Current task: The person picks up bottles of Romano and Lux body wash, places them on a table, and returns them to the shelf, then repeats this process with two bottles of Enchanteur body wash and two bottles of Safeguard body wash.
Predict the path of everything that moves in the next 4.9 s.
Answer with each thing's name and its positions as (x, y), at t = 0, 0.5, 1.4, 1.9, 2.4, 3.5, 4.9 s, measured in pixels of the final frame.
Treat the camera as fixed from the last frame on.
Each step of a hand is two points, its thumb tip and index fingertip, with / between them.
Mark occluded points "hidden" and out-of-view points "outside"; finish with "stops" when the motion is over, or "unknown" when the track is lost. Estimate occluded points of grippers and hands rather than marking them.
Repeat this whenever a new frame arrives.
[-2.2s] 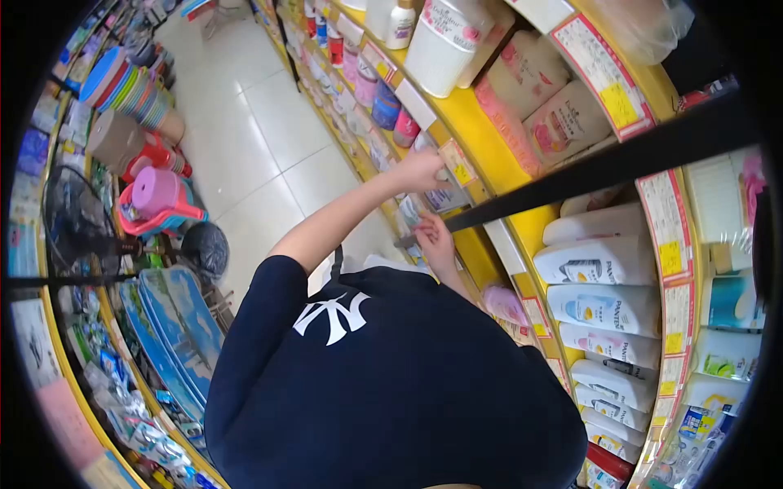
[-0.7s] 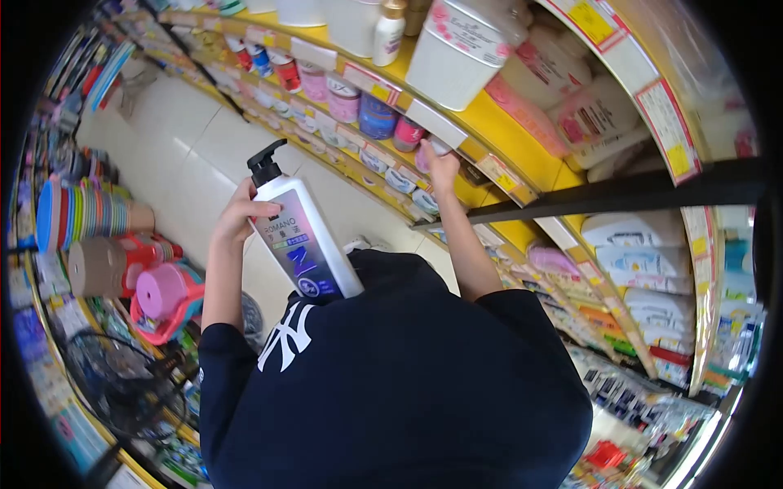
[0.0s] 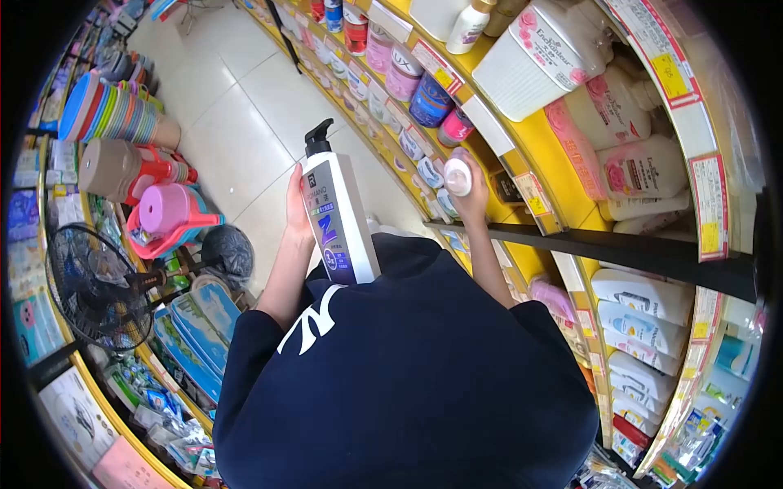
Romano pump bottle with black pump: (339, 218) (336, 213) (145, 127) (134, 54) (149, 12) outside outside
pink Lux bottle: (458, 175) (431, 185) (172, 93) (151, 28) outside outside outside
left hand: (297, 167)/(331, 161) (293, 186)/(329, 175) (133, 129)/(151, 117) (121, 65)/(136, 55) (136, 25)/(152, 13) outside outside
right hand: (449, 177)/(465, 156) (439, 168)/(420, 146) (175, 75)/(178, 87) (154, 21)/(155, 31) outside outside outside

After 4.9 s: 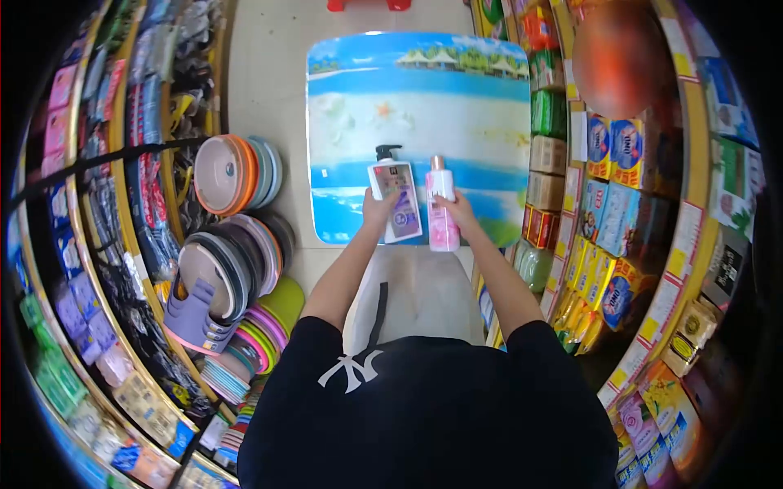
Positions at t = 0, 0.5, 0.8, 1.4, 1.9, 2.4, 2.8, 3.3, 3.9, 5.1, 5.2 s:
Romano pump bottle with black pump: (396, 199) (399, 177) stops
pink Lux bottle: (442, 208) (433, 181) stops
left hand: (398, 192)/(384, 185) (397, 176)/(383, 167) (395, 176)/(382, 166) (297, 241)/(289, 227) (339, 272)/(339, 263) (370, 279)/(379, 267) (348, 294)/(355, 281) (356, 283)/(358, 272) (355, 264)/(351, 251) (406, 185)/(402, 175) (405, 187)/(403, 175)
right hand: (436, 198)/(439, 191) (438, 175)/(442, 173) (441, 177)/(445, 175) (493, 262)/(494, 255) (492, 293)/(492, 287) (472, 274)/(470, 268) (473, 272)/(471, 266) (473, 274)/(471, 269) (467, 285)/(468, 281) (425, 185)/(440, 177) (425, 187)/(439, 179)

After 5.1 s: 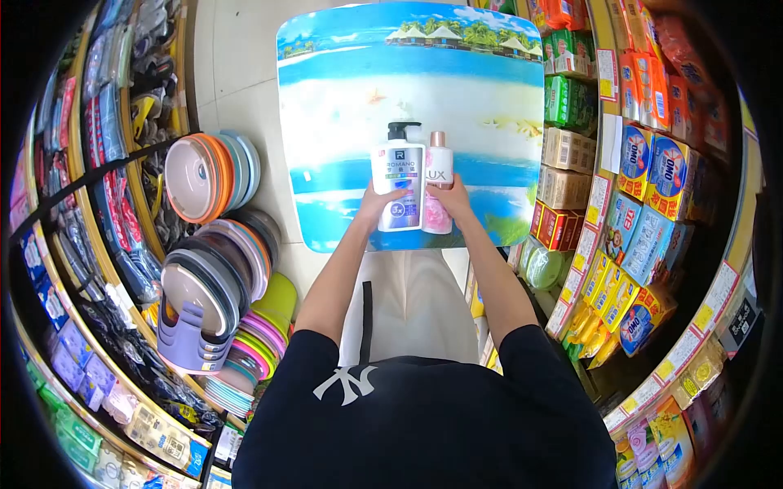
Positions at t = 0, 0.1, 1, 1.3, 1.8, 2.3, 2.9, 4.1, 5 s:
Romano pump bottle with black pump: (399, 183) (399, 186) (339, 438) outside outside outside outside outside outside
pink Lux bottle: (437, 186) (438, 190) (489, 451) outside outside outside outside outside outside
left hand: (407, 192)/(401, 177) (407, 196)/(402, 180) (320, 454)/(348, 406) outside/(461, 475) outside outside outside outside outside/(426, 488)
right hand: (428, 188)/(443, 175) (429, 191)/(443, 178) (478, 467)/(516, 410) outside outside outside outside outside outside

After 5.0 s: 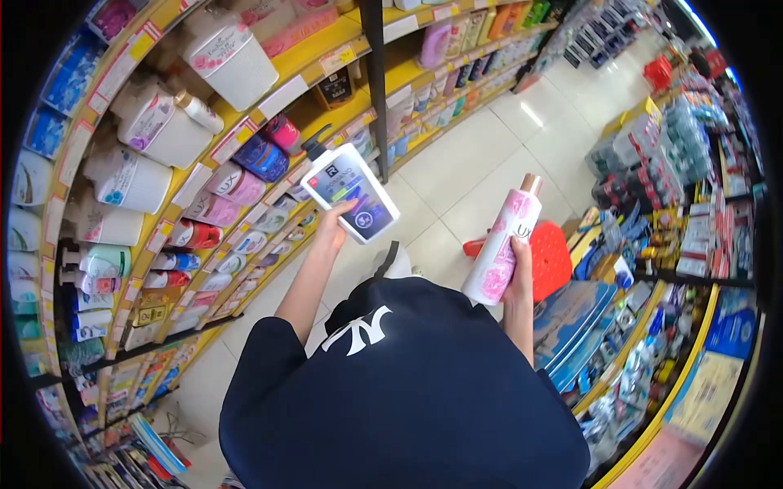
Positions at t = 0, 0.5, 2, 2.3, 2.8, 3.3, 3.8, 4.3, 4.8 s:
Romano pump bottle with black pump: (351, 192) (340, 106) (325, 119) stops
pink Lux bottle: (504, 244) (484, 126) (440, 28) (442, 37) (414, 64) (395, 64) (394, 76) stops
left hand: (354, 202)/(351, 190) (350, 121)/(331, 107) (319, 122)/(315, 127) (320, 118)/(309, 115) (331, 125)/(311, 127) (339, 134)/(329, 132) (344, 102)/(341, 102) (221, 40)/(176, 55) (222, 41)/(180, 49)
right hand: (512, 238)/(502, 228) (488, 110)/(477, 115) (444, 34)/(430, 22) (444, 41)/(432, 30) (408, 58)/(403, 52) (393, 59)/(387, 53) (402, 72)/(396, 63) (418, 102)/(409, 98) (390, 97)/(380, 93)

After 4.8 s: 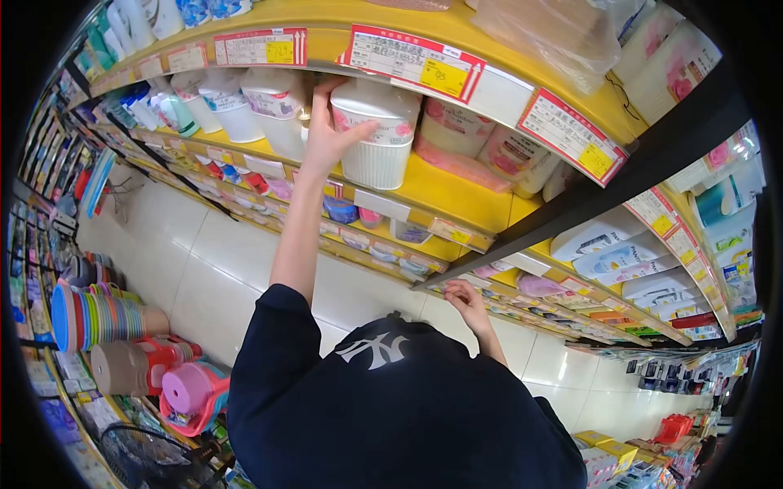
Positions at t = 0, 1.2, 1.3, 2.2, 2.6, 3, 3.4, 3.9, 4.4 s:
purple-flower Enchanteur bottle with attached mini bottle: (279, 112) (285, 112) (294, 109) (186, 182) (165, 184) (158, 207) (158, 225) (171, 252) (149, 266)
blue-flower Enchanteur bottle with attached mini bottle: (231, 106) (231, 106) (231, 106) (231, 106) (231, 106) (234, 108) (206, 123) (191, 202) (161, 227)
left hand: (376, 123)/(345, 78) (264, 99)/(248, 68) (270, 98)/(260, 64) (145, 178)/(147, 130) (134, 184)/(142, 157) (127, 207)/(128, 182) (129, 229)/(126, 199) (134, 227)/(146, 221) (112, 256)/(122, 242)
right hand: (448, 297)/(448, 285) (359, 370)/(366, 362) (357, 379)/(364, 371) (158, 189)/(186, 143) (246, 109)/(273, 81) (229, 128)/(255, 102) (215, 146)/(212, 125) (193, 196)/(206, 176) (159, 211)/(163, 211)

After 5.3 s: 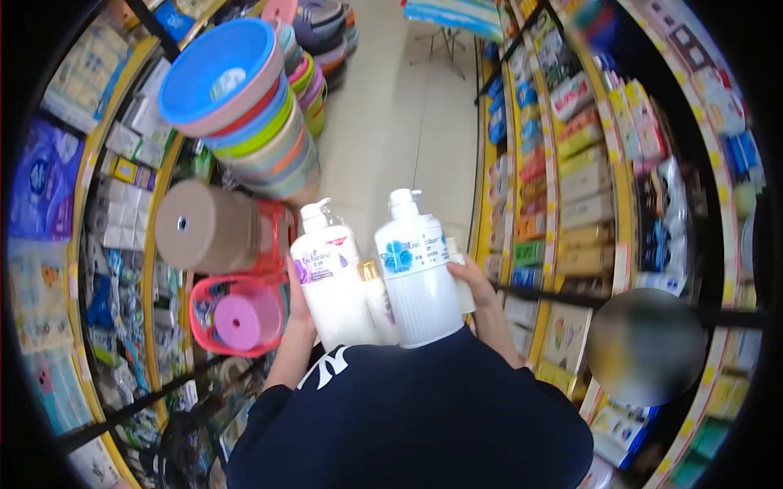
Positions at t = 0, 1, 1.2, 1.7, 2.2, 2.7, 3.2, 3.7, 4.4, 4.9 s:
purple-flower Enchanteur bottle with attached mini bottle: (334, 284) outside outside outside outside (438, 5) stops
blue-flower Enchanteur bottle with attached mini bottle: (417, 276) outside outside outside (464, 2) (459, 11) stops
left hand: (289, 254)/(327, 240) outside outside outside outside (439, 1)/(435, 5) (437, 3)/(427, 5) outside (412, 5)/(412, 11) (421, 5)/(422, 10)
right hand: (447, 263)/(435, 243) outside/(433, 2) outside/(456, 4) outside (467, 2)/(472, 6) (464, 11)/(467, 15) (463, 14)/(469, 18) (467, 12)/(472, 14) (475, 29)/(470, 37) (467, 13)/(466, 19)

